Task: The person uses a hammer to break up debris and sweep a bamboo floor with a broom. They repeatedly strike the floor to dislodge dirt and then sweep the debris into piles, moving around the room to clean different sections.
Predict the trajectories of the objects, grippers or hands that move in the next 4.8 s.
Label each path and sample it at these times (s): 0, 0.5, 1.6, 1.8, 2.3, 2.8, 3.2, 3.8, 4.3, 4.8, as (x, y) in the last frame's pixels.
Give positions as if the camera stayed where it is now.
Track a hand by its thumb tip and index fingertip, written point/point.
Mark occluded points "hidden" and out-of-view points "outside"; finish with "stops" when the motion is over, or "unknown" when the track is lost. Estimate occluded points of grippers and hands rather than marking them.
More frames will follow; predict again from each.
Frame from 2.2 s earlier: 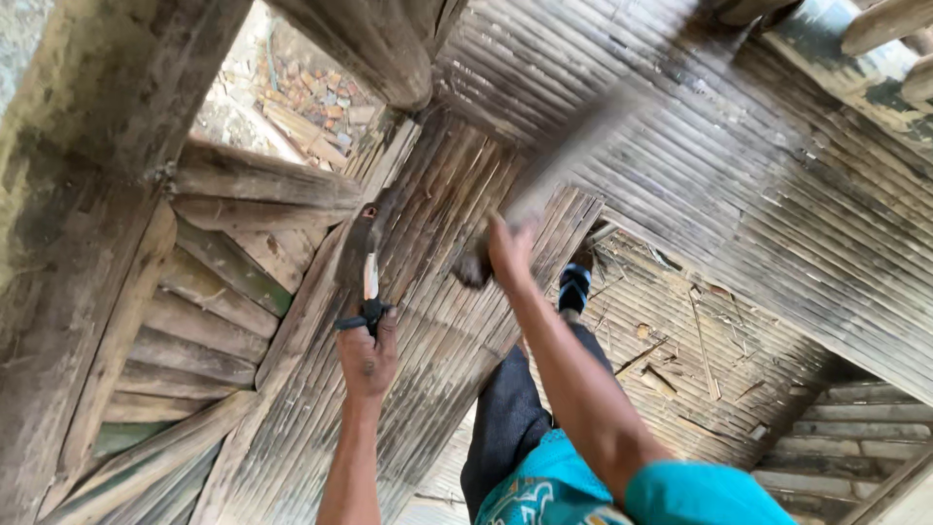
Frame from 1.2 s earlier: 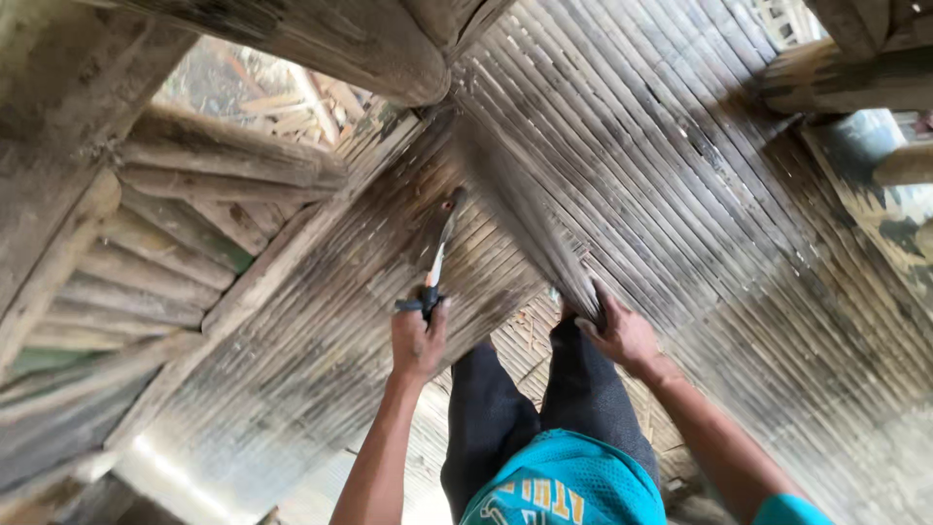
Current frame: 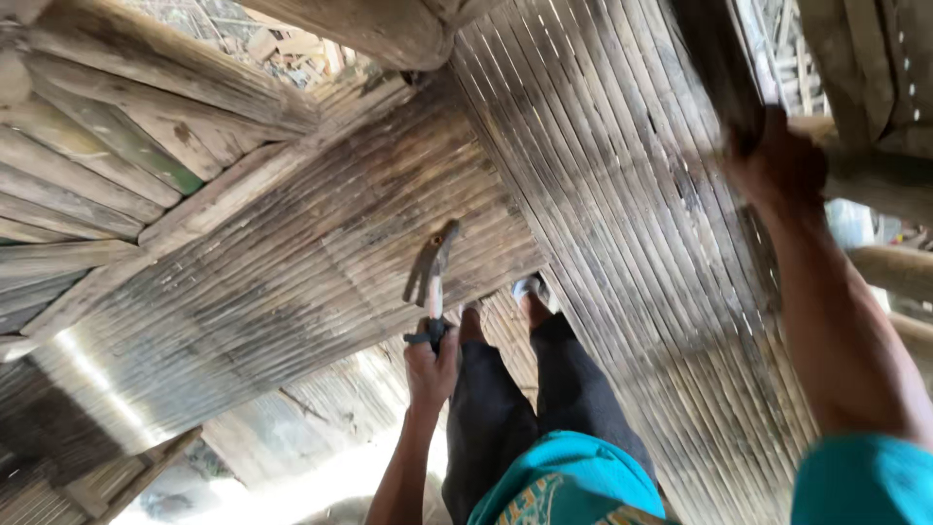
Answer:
claw hammer: (434, 289) (436, 283) (447, 285) (461, 273) (406, 262) (368, 315) (512, 124) (427, 190) (462, 235) (557, 225)
stick broom: (722, 66) (519, 202) (612, 210) (662, 202) (658, 200) (706, 244) (669, 245) (677, 229) (691, 272) (629, 274)
left hand: (453, 327)/(450, 332) (450, 324)/(445, 332) (459, 324)/(451, 334) (464, 312)/(457, 314) (441, 255)/(447, 245) (467, 225)/(473, 223) (513, 166)/(512, 162) (442, 225)/(432, 226) (446, 262)/(437, 253) (586, 114)/(602, 90)
right hand: (717, 131)/(757, 123) (571, 245)/(583, 223) (625, 301)/(641, 293) (675, 290)/(701, 281) (651, 289)/(674, 281) (641, 312)/(660, 304) (615, 337)/(637, 326) (649, 304)/(673, 291) (619, 325)/(652, 325) (569, 362)/(597, 360)

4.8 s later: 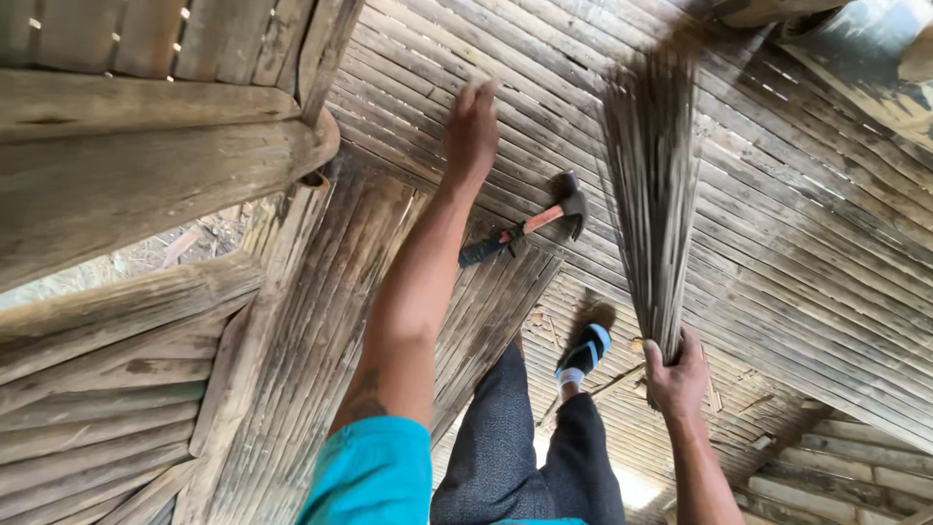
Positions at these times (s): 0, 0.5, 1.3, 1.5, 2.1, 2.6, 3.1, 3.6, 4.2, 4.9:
claw hammer: (536, 222) (536, 222) (542, 244) (568, 232) (553, 199) (569, 199) (582, 209) (568, 190) (578, 176) (405, 328)
stick broom: (656, 211) (668, 120) (668, 153) (668, 153) (668, 153) (668, 153) (668, 153) (668, 153) (668, 153) (615, 132)
left hand: (499, 93)/(498, 61) (528, 58)/(518, 61) (536, 82)/(539, 87) (543, 61)/(545, 60) (468, 365)/(459, 354) (508, 246)/(503, 238) (534, 145)/(524, 136) (515, 169)/(493, 133) (519, 163)/(493, 126) (422, 347)/(419, 343)
right hand: (647, 338)/(677, 320) (643, 229)/(668, 197) (528, 232)/(540, 227) (555, 243)/(573, 229) (575, 222)/(583, 218) (578, 210)/(588, 216) (594, 232)/(602, 229) (585, 223)/(596, 221) (583, 201)/(596, 202) (602, 260)/(624, 252)

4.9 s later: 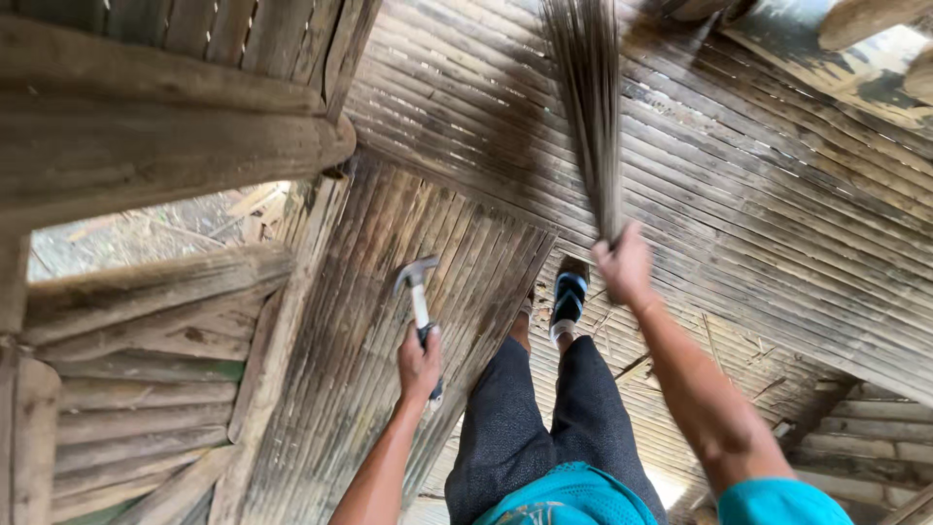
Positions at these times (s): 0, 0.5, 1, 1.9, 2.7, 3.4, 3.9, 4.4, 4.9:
claw hammer: (420, 309) (378, 311) (408, 260) (546, 343) (586, 451) (704, 382) (721, 341) (754, 359) (710, 355)
stick broom: (595, 124) (661, 211) (693, 432) (603, 512) outside (791, 507) (802, 464) (742, 447) (739, 488)
left hand: (436, 329)/(433, 328) (403, 333)/(400, 337) (439, 301)/(432, 300) (543, 404)/(540, 387) (597, 516)/(606, 488) (724, 425)/(708, 422) (733, 388)/(732, 375) (758, 414)/(756, 397) (722, 393)/(720, 388)
right hand: (595, 240)/(614, 231) (612, 315)/(649, 298) (637, 433)/(656, 434) outside/(548, 521) outside (733, 516)/(765, 512) (760, 472)/(781, 470) (709, 482)/(706, 476) (694, 519)/(721, 513)

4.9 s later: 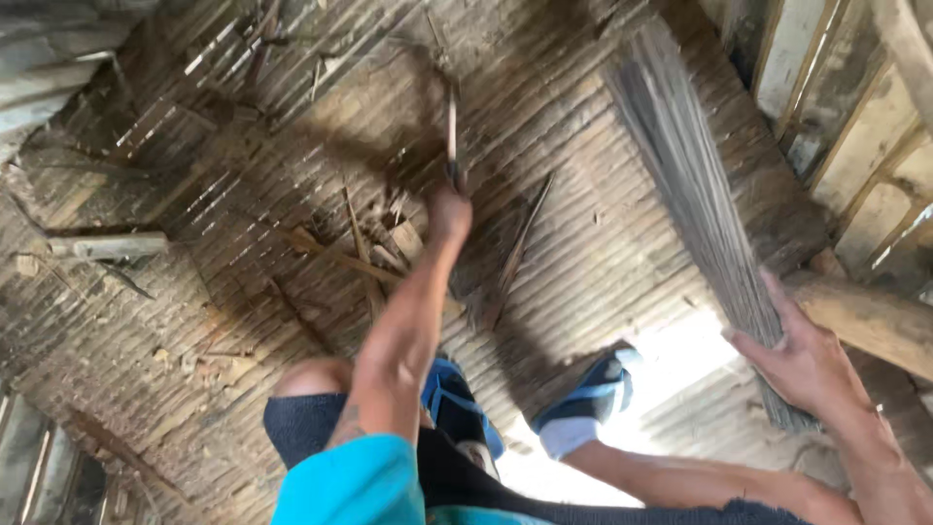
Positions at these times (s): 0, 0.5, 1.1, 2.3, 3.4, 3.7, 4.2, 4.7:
claw hammer: (452, 131) (421, 121) (230, 94) (297, 83) (387, 75) stops
stick broom: (700, 211) (691, 72) (698, 180) outside (637, 61) (642, 43) (642, 43) (657, 5)
left hand: (472, 152)/(466, 151) (437, 156)/(425, 165) (293, 123)/(306, 140) (333, 118)/(326, 113) outside outside (369, 255)/(351, 245) (415, 152)/(394, 138)
right hand: (730, 333)/(770, 267) (650, 139)/(718, 67) (729, 285)/(759, 216) (579, 99)/(601, 32) (637, 139)/(646, 116) (443, 77)/(437, 63) (648, 87)/(708, 57) (639, 132)/(689, 73)

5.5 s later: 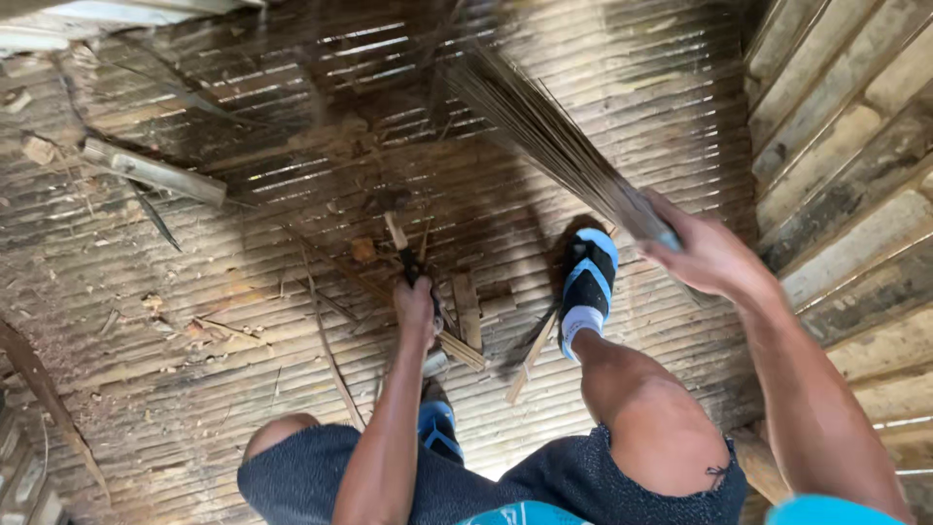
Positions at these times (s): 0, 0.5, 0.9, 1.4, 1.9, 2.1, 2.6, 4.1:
claw hammer: (399, 241) (347, 245) (213, 257) (230, 359) (379, 177) (458, 161) (506, 177) (198, 189)
stick broom: (569, 157) (563, 155) (526, 244) (570, 280) (710, 172) (663, 168) (748, 216) (586, 136)
left hand: (428, 272)/(429, 278) (390, 268)/(391, 272) (301, 285)/(289, 268) (345, 270)/(322, 246) (439, 196)/(440, 193) (451, 200)/(445, 198) (497, 219)/(483, 209) (261, 218)/(265, 221)
right hand: (638, 240)/(646, 182) (631, 243)/(644, 181) (616, 317)/(609, 250) (660, 364)/(660, 306) (715, 306)/(764, 266) (689, 289)/(722, 244) (749, 305)/(788, 263) (585, 248)/(624, 177)

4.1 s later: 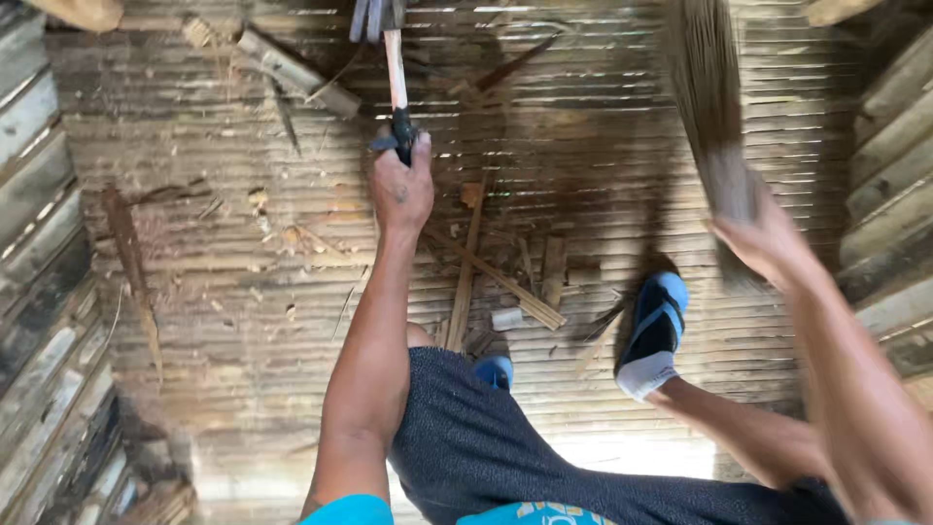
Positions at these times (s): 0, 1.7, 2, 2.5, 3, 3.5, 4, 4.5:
claw hammer: (397, 80) (427, 122) (386, 92) (430, 81) (311, 112) (409, 47) (516, 45) (273, 157)
stick broom: (717, 131) (683, 264) (695, 192) (491, 167) (466, 116) (574, 164) (661, 205) (682, 139)
left hand: (424, 129)/(417, 137) (445, 139)/(437, 141) (437, 110)/(433, 109) (448, 133)/(431, 142) (352, 159)/(350, 178) (447, 95)/(441, 119) (534, 113)/(517, 129) (321, 183)/(300, 187)
right hand: (702, 231)/(754, 172) (698, 359)/(720, 301) (693, 282)/(730, 239) (534, 281)/(531, 227) (480, 215)/(489, 208) (599, 274)/(613, 210) (680, 310)/(694, 251) (660, 168)/(681, 137)

